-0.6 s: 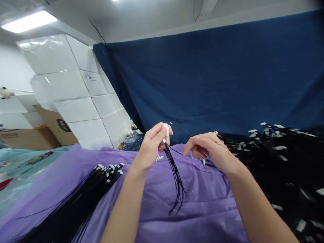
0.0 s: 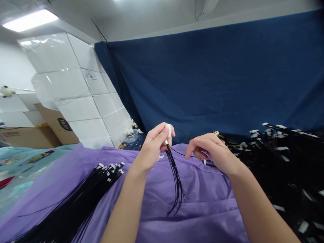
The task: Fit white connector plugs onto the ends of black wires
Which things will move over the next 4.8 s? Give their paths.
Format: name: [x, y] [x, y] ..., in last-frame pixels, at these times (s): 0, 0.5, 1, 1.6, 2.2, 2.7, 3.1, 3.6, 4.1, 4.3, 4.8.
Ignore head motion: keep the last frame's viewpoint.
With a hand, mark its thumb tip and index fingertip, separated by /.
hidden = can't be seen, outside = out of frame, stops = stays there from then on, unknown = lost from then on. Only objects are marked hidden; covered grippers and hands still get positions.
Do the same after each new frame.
bundle of black wires with white connectors: [173, 162] [171, 163] [171, 164] [177, 168] [180, 168] [181, 169] [181, 169] [181, 170] [181, 168] [180, 167] [177, 163]
left hand: [170, 126]/[173, 137] [170, 126]/[168, 141] [175, 133]/[168, 146] [185, 141]/[181, 155] [187, 140]/[182, 155] [190, 139]/[183, 155] [190, 140]/[182, 157] [190, 139]/[183, 157] [191, 137]/[188, 147] [188, 134]/[184, 142] [175, 126]/[174, 135]
right hand: [192, 139]/[188, 161] [191, 143]/[194, 165] [188, 143]/[196, 162] [183, 146]/[190, 164] [185, 144]/[193, 163] [189, 142]/[196, 162] [189, 142]/[196, 165] [189, 141]/[196, 163] [191, 139]/[198, 159] [191, 137]/[198, 155] [183, 153]/[188, 161]

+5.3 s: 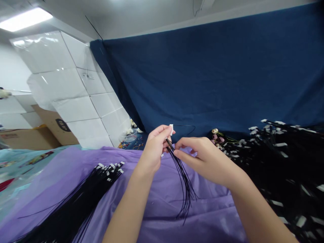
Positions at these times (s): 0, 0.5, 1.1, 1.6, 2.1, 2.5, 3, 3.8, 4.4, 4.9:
bundle of black wires with white connectors: [178, 162] [179, 161] [182, 160] [182, 160] [180, 161] [180, 162] [179, 163] [177, 165] [176, 166] [172, 169]
left hand: [173, 124]/[174, 134] [175, 125]/[174, 134] [179, 128]/[176, 136] [180, 129]/[178, 137] [177, 127]/[175, 136] [180, 128]/[178, 138] [181, 129]/[179, 140] [180, 130]/[177, 141] [182, 133]/[178, 144] [182, 137]/[177, 147]
right hand: [178, 152]/[178, 157] [182, 147]/[183, 155] [201, 122]/[192, 121] [245, 103]/[238, 105] [254, 97]/[243, 98] [193, 134]/[195, 138] [191, 138]/[192, 143] [195, 139]/[193, 141] [193, 139]/[192, 141] [190, 142]/[192, 146]

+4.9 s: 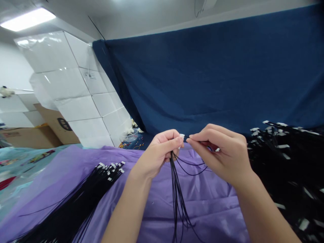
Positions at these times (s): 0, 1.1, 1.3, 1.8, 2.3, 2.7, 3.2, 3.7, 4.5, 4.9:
bundle of black wires with white connectors: [174, 169] [169, 172] [168, 172] [177, 167] [178, 167] [177, 166] [178, 163] [179, 161] [182, 161] [183, 159]
left hand: [184, 137]/[179, 147] [185, 142]/[175, 150] [186, 142]/[176, 150] [186, 136]/[180, 147] [186, 136]/[181, 145] [184, 133]/[179, 142] [171, 123]/[171, 132] [173, 124]/[173, 134] [178, 127]/[176, 135] [178, 127]/[175, 136]
right hand: [192, 143]/[194, 146] [193, 145]/[194, 149] [193, 145]/[194, 149] [192, 140]/[192, 141] [192, 137]/[193, 137] [193, 137]/[193, 134] [185, 155]/[182, 161] [182, 152]/[177, 148] [181, 153]/[179, 154] [184, 147]/[187, 153]

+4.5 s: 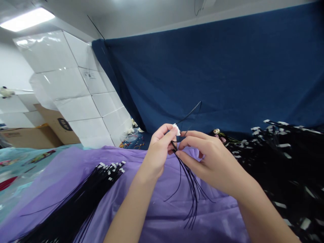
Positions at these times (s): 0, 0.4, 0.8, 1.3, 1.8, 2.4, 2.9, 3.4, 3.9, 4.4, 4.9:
bundle of black wires with white connectors: [182, 161] [183, 159] [180, 159] [179, 159] [179, 159] [182, 160] [179, 163] [177, 163] [175, 165] [175, 166] [179, 166]
left hand: [178, 127]/[176, 135] [179, 127]/[176, 135] [175, 126]/[173, 133] [175, 127]/[173, 134] [177, 127]/[174, 135] [180, 128]/[177, 136] [179, 127]/[179, 137] [182, 131]/[180, 140] [184, 134]/[180, 144] [184, 136]/[180, 145] [187, 136]/[183, 145]
right hand: [182, 152]/[180, 154] [185, 147]/[188, 153] [192, 136]/[191, 139] [246, 108]/[228, 106] [284, 97]/[274, 104] [280, 100]/[263, 107] [200, 130]/[199, 132] [198, 133]/[198, 135] [198, 135]/[197, 136] [194, 138]/[193, 137] [194, 137]/[192, 137]

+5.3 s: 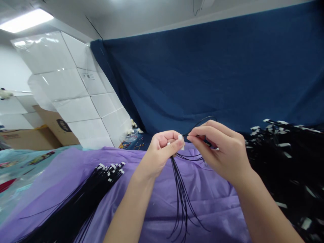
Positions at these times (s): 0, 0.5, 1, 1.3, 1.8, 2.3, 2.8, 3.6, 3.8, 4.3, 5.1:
bundle of black wires with white connectors: [176, 167] [176, 168] [178, 163] [178, 161] [180, 158] [179, 155] [179, 156] [178, 157] stops
left hand: [186, 140]/[182, 147] [188, 140]/[184, 148] [178, 132]/[175, 140] [174, 127]/[171, 135] [172, 125]/[169, 135] [169, 125]/[168, 133] [169, 125]/[169, 134] [172, 126]/[171, 135] [174, 126]/[172, 136] [175, 125]/[175, 133] [177, 127]/[175, 131]
right hand: [193, 138]/[191, 139] [193, 138]/[190, 140] [192, 136]/[189, 131] [186, 141]/[186, 141] [183, 148]/[182, 150] [188, 133]/[187, 138] [239, 106]/[233, 105] [287, 96]/[279, 103] [262, 99]/[253, 105] [198, 131]/[197, 132] [197, 132]/[197, 134]

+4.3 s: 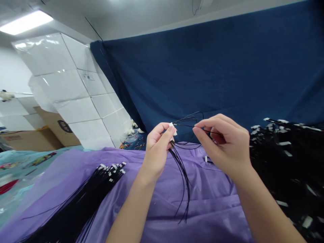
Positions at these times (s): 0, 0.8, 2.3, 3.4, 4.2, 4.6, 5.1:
bundle of black wires with white connectors: [178, 157] [176, 157] [179, 160] [177, 165] [177, 166] stops
left hand: [175, 125]/[175, 133] [177, 126]/[176, 131] [183, 133]/[181, 137] [188, 143]/[183, 147] [191, 148]/[186, 149] [189, 148]/[184, 152] [189, 148]/[185, 152]
right hand: [197, 130]/[197, 131] [197, 132]/[197, 133] [197, 133]/[197, 128] [194, 139]/[193, 139] [194, 141]/[192, 142] stops

